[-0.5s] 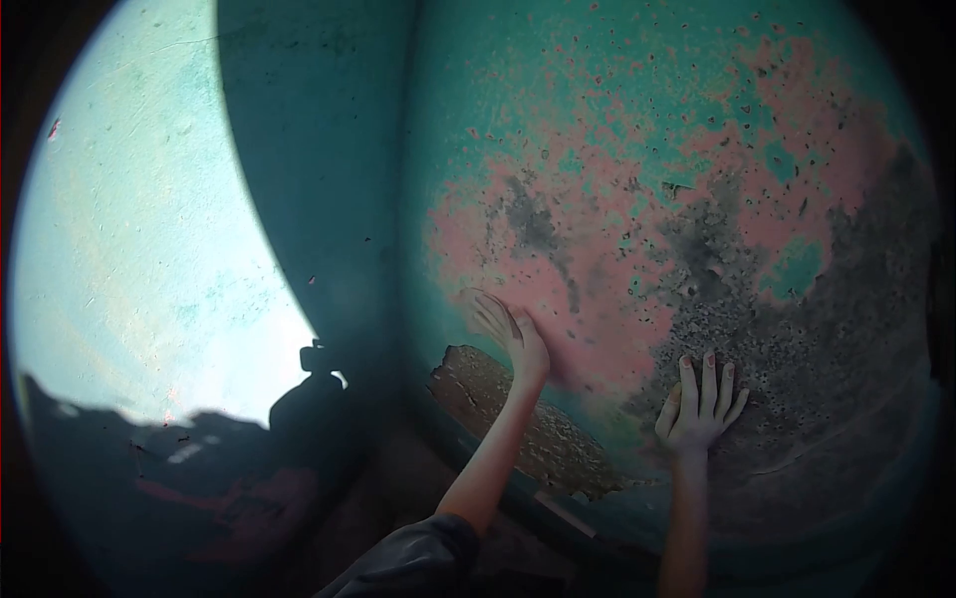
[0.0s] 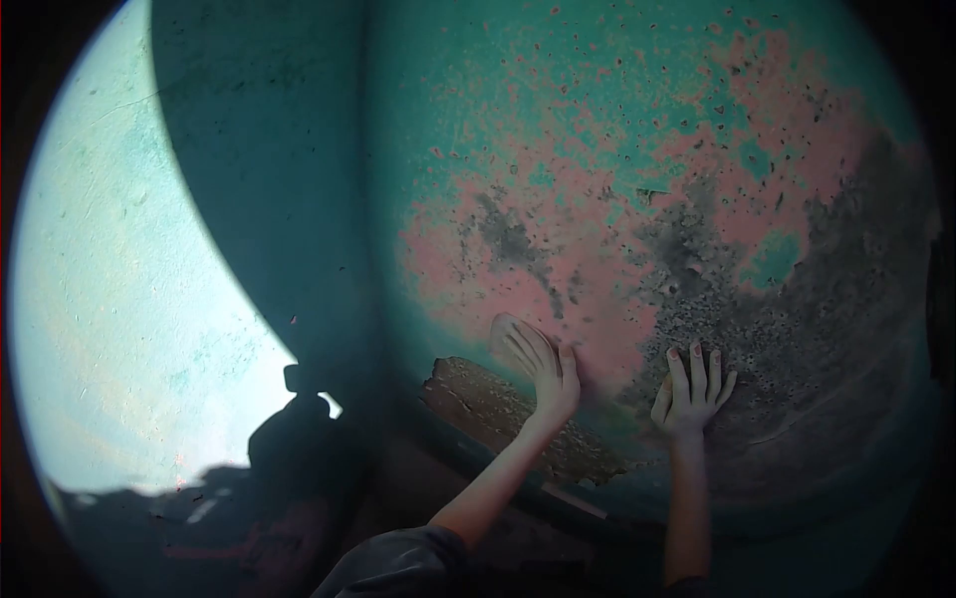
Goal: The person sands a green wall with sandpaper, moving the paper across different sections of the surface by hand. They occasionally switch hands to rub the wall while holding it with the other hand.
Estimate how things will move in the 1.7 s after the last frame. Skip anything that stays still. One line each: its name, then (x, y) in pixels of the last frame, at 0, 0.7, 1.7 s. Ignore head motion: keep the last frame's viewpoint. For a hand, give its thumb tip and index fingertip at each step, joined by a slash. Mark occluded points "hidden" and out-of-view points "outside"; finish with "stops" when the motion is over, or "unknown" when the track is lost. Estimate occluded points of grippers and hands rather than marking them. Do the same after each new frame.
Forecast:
sheet of sandpaper: (512, 341) (529, 280) (604, 249)
left hand: (566, 345)/(519, 322) (586, 309)/(540, 266) (648, 332)/(638, 268)

